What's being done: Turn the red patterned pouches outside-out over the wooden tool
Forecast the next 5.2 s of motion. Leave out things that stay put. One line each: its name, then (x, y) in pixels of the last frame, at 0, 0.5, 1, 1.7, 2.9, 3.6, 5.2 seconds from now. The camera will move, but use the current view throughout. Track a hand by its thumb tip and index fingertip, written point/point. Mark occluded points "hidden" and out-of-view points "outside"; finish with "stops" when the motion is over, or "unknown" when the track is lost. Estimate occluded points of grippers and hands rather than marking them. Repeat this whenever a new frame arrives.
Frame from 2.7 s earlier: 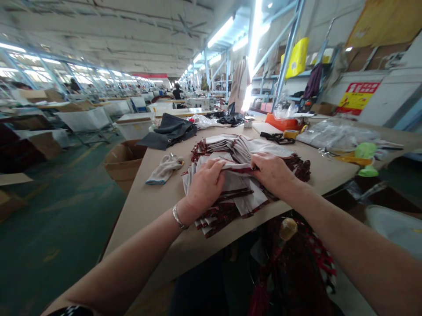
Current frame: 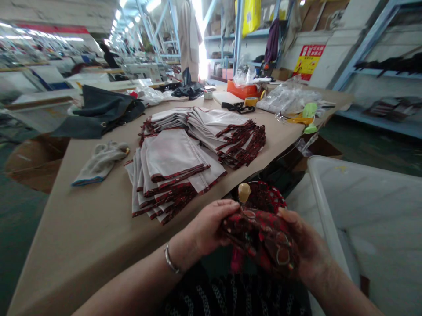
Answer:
red patterned pouch with white lining: (260, 235) (244, 207) (242, 206) (234, 207) (261, 214) (243, 234) hidden
red patterned pouch with white lining: (173, 154) (173, 154) (173, 154) (173, 154) (173, 154) (205, 167) hidden
left hand: (243, 209)/(238, 216) (237, 203)/(237, 206) (236, 192)/(236, 192) (230, 209)/(228, 205) (155, 178)/(162, 174) (167, 196)/(169, 195) unknown

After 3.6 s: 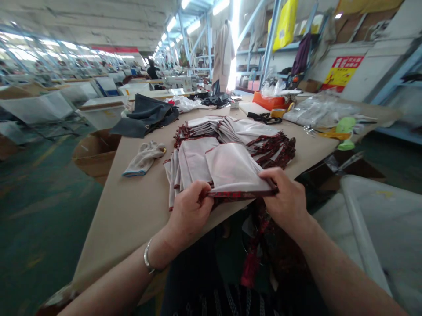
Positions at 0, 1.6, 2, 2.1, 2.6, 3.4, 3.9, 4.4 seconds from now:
red patterned pouch with white lining: (236, 173) hidden (271, 207) (272, 191) (254, 214) (260, 202) (314, 143) (285, 235)

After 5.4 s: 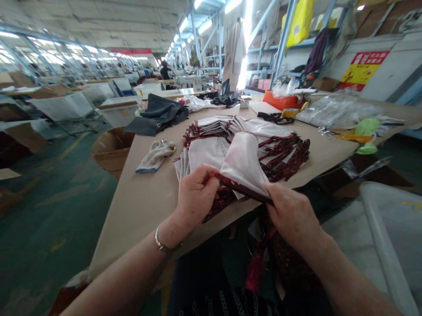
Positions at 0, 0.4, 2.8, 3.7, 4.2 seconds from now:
red patterned pouch with white lining: (243, 167) (279, 225) (309, 237) (273, 256) (273, 256)
red patterned pouch with white lining: (203, 153) (203, 153) (203, 153) (204, 161) (203, 162)
left hand: (221, 182)/(223, 181) (278, 243)/(276, 246) (198, 195)/(205, 189) (198, 186)/(199, 190) (200, 185)/(201, 184)
right hand: (267, 199)/(257, 195) (297, 249)/(288, 244) (306, 216)/(310, 220) (209, 183)/(211, 186) (208, 182)/(210, 184)

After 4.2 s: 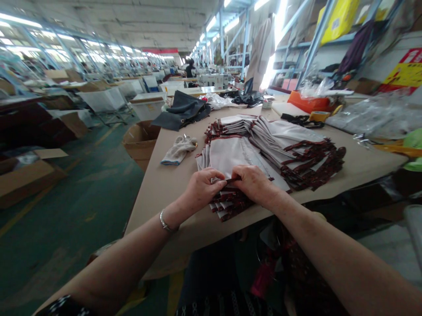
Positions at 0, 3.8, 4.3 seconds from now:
red patterned pouch with white lining: (231, 160) (317, 251) (334, 268)
left hand: (225, 182)/(225, 181) (233, 178)/(236, 177) (236, 176)/(237, 179)
right hand: (232, 180)/(233, 182) (328, 236)/(334, 234) (255, 182)/(250, 175)

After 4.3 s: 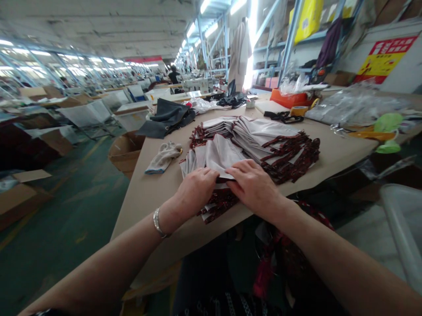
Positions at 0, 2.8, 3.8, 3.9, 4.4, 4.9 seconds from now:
red patterned pouch with white lining: (224, 158) (284, 223) (291, 211) (288, 215) (293, 207) (377, 215)
red patterned pouch with white lining: (254, 171) (254, 171) (254, 171) (254, 171) (254, 171) (237, 162)
left hand: (213, 178)/(216, 181) (279, 211)/(283, 214) (292, 223)/(286, 205) (288, 225)/(283, 213) (275, 226)/(270, 225) (270, 188)/(269, 187)
right hand: (229, 182)/(225, 176) (284, 222)/(281, 225) unknown

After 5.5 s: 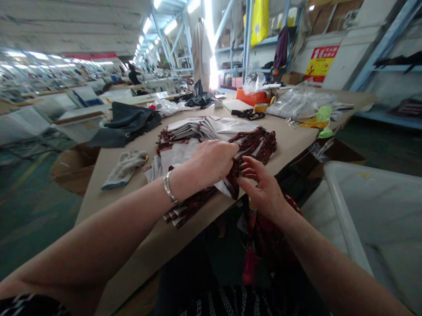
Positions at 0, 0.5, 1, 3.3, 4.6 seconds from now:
red patterned pouch with white lining: (221, 176) (213, 188) (236, 214) hidden hidden
red patterned pouch with white lining: (181, 154) (181, 154) (181, 154) (181, 154) (218, 186)
left hand: (228, 161)/(230, 164) (201, 213)/(203, 218) (232, 227)/(228, 226) (223, 168)/(229, 162) (203, 212)/(204, 212)
right hand: (238, 177)/(240, 159) (241, 200)/(234, 189) (247, 248)/(250, 258) unknown

